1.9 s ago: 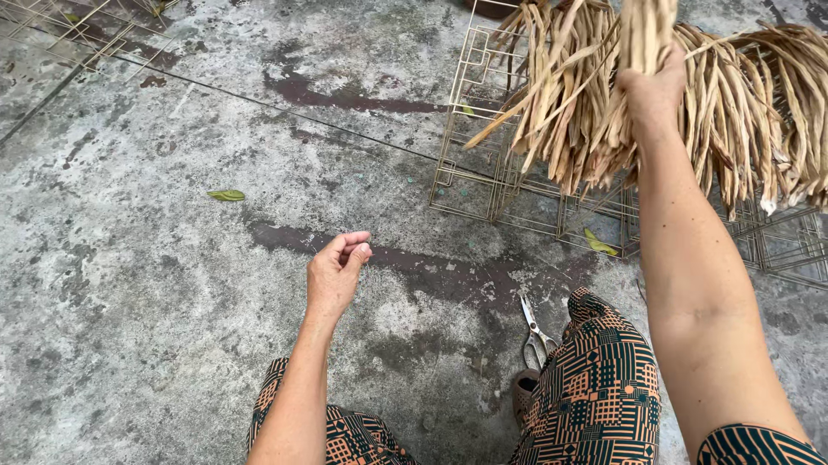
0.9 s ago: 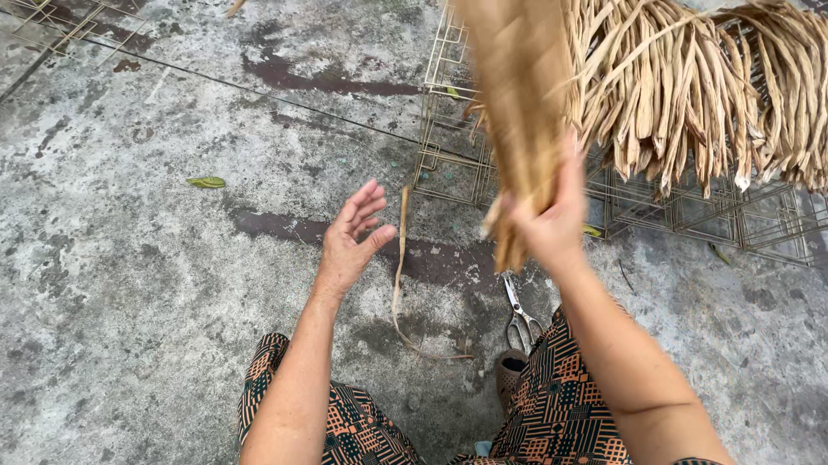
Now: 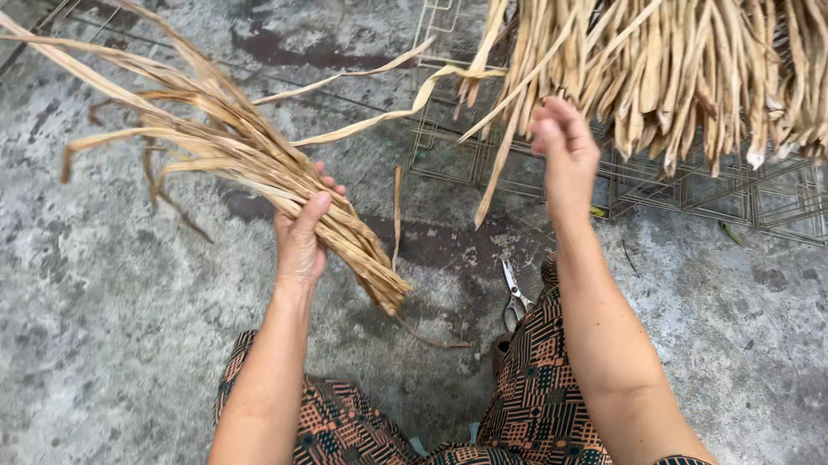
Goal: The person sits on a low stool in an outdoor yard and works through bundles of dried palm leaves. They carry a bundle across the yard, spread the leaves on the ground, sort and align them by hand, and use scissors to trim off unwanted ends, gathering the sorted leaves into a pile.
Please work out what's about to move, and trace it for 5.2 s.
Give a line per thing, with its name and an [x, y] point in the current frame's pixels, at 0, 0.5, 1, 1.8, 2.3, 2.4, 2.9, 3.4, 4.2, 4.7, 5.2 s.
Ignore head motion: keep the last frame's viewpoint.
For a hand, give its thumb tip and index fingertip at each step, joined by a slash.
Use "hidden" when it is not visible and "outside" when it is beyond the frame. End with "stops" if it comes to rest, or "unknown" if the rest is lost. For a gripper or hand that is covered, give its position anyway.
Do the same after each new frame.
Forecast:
large bundle of dried palm leaves: [265, 161] outside [529, 23] outside [406, 103] [375, 159] [381, 280] [372, 279] [397, 305] stops
small bunch of dried palm leaves: hidden hidden hidden hidden hidden hidden hidden hidden [393, 376] [356, 275] [372, 245]
left hand: [325, 196]/[314, 167] outside outside outside [369, 205]/[362, 172] [374, 234]/[380, 212] [381, 284]/[368, 290] [283, 237]/[282, 225] [277, 263]/[278, 247] [228, 262]/[228, 245] [320, 261]/[331, 267]
right hand: [546, 122]/[548, 101] [597, 112]/[618, 90] [554, 65]/[601, 52] [541, 60]/outside [427, 216]/[423, 118] [441, 235]/[419, 154] [467, 266]/[458, 236] [416, 333]/[407, 297] [425, 365]/[425, 361] [366, 323]/[366, 306] [370, 267]/[372, 270]

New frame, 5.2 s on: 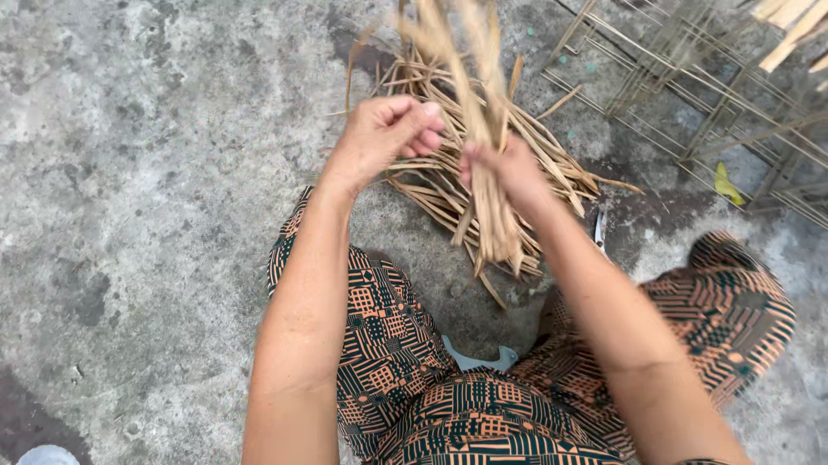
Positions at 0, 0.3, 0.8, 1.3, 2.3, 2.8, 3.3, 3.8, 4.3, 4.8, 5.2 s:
large bundle of dried palm leaves: [453, 161] [453, 161] [453, 161] [453, 161] [453, 161] [453, 161] [453, 161] [453, 161] [453, 161] [453, 161] [486, 120]
small bunch of dried palm leaves: [481, 123] [560, 90] [503, 72] [483, 48] [508, 50] [456, 54] [389, 126] [496, 105] [421, 110] [314, 122] [297, 126]
left hand: [431, 114]/[437, 127] [545, 157]/[545, 129] [527, 108]/[537, 78] [509, 76]/[515, 27] [530, 90]/[543, 86] [474, 33]/[476, 51] outside [258, 5]/[268, 34] [436, 65]/[443, 86] [293, 59]/[315, 80] [284, 79]/[306, 98]
right hand: [470, 147]/[469, 153] [538, 88]/[528, 100] [579, 100]/[551, 117] [563, 138]/[554, 143] [542, 137]/[537, 133] [484, 187]/[483, 172] [496, 248]/[511, 256] [518, 199]/[519, 206] [457, 210]/[468, 219] [410, 243]/[405, 231] [451, 178]/[452, 158]

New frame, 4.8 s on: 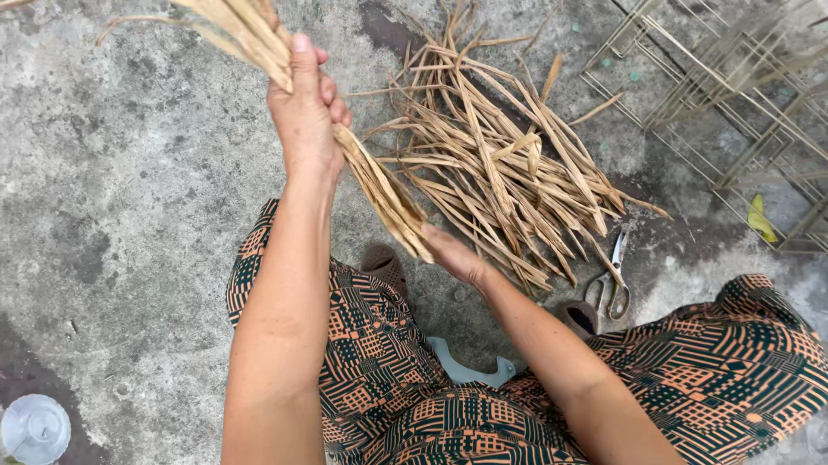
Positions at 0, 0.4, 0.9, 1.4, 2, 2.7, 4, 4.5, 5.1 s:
large bundle of dried palm leaves: [505, 168] [506, 129] [567, 118] [567, 118] [567, 118] [562, 111] [615, 98] stops
small bunch of dried palm leaves: [317, 110] [293, 105] [315, 102] [403, 174] [423, 206] stops
small bunch of dried palm leaves: hidden hidden hidden hidden hidden hidden [620, 112] [537, 91] [493, 59]
left hand: [299, 37]/[323, 62] [288, 59]/[311, 81] [308, 59]/[328, 81] [229, 67]/[161, 79] [312, 69]/[274, 47] [391, 73]/[380, 48] [472, 139]/[474, 134] [571, 110]/[564, 85] [540, 69]/[527, 28]
right hand: [409, 244]/[407, 228] [462, 179]/[466, 156] [389, 226]/[389, 165] [441, 254]/[449, 243] [524, 201]/[532, 197] [560, 176]/[565, 187] [562, 161]/[562, 161] [548, 172]/[538, 150] [629, 126]/[602, 117]

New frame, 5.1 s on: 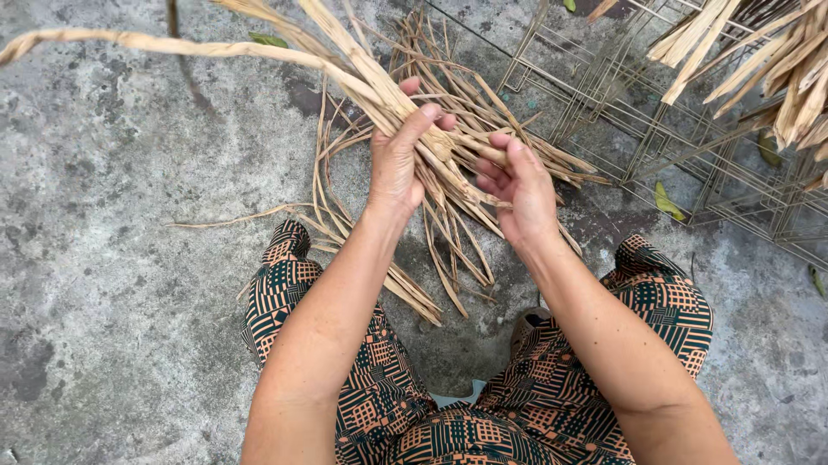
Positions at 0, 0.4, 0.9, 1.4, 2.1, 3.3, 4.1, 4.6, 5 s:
small bunch of dried palm leaves: [395, 110] [397, 110] [411, 117] [436, 118] [415, 122] [333, 197] [344, 214] [343, 243] [348, 249]
left hand: [431, 112]/[415, 82] [429, 108]/[421, 84] [440, 123]/[429, 96] [467, 142]/[465, 122] [436, 121]/[439, 109] [265, 60]/[275, 71] unknown
right hand: [519, 144]/[498, 142] [516, 150]/[497, 156] [545, 153]/[504, 156] [472, 171]/[478, 162] [479, 172]/[475, 173] [455, 294]/[469, 299] [413, 244]/[435, 254] [413, 301]/[427, 287] [422, 317]/[433, 288]

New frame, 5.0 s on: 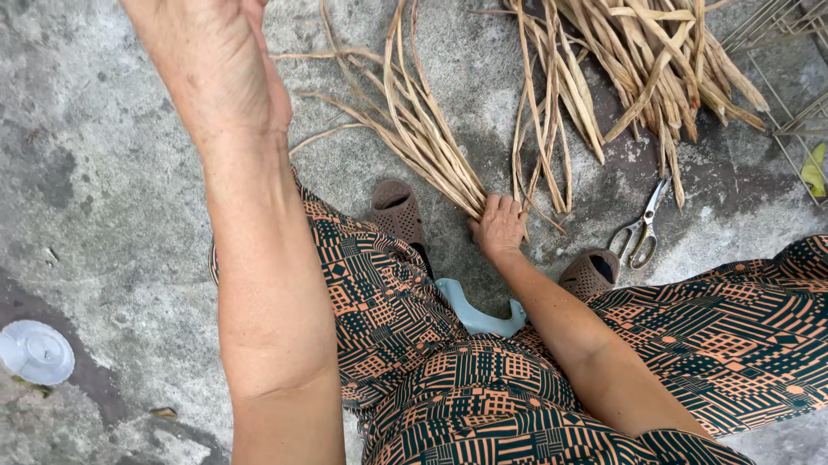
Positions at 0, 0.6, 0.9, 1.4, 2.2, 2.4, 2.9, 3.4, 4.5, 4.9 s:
small bunch of dried palm leaves: [427, 139] [427, 141] [449, 166] [449, 166] [449, 166] [449, 166] hidden hidden hidden hidden
small bunch of dried palm leaves: [567, 90] [567, 90] [567, 90] [540, 46] [600, 46] [720, 52] outside outside outside outside
right hand: [468, 223]/[490, 196] [451, 210]/[474, 170] [525, 141]/[591, 103] [524, 151]/[546, 132] [589, 110]/[615, 97] [735, 72]/[746, 73] [729, 130]/[768, 73] outside outside outside

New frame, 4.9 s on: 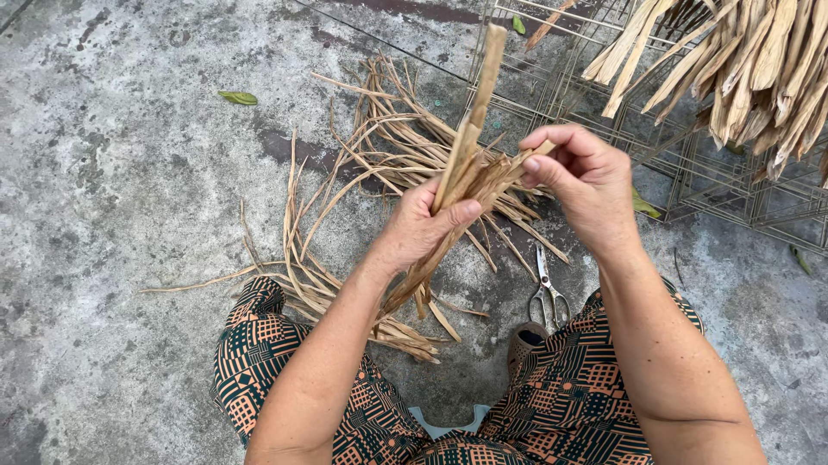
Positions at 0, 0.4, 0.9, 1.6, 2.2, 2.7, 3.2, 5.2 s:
small bunch of dried palm leaves: [450, 207] [447, 207] [455, 209] [468, 216] [387, 174] [411, 189] [463, 220] [351, 296]
single dried palm leaf: [486, 80] [460, 84] [518, 129] [526, 174] [605, 115] [566, 187] hidden hidden
left hand: [472, 205]/[477, 185] [471, 205]/[477, 183] [485, 223]/[484, 195] [497, 229]/[489, 192] [409, 178]/[409, 166] [436, 184]/[441, 175] [494, 232]/[496, 195] [229, 265]/[244, 216]
right hand: [529, 159]/[528, 143] [511, 176]/[512, 140] [551, 144]/[558, 102] [574, 132]/[574, 122] [776, 57]/[790, 47] [644, 118]/[649, 105] [522, 165]/[517, 108] [414, 335]/[429, 331]

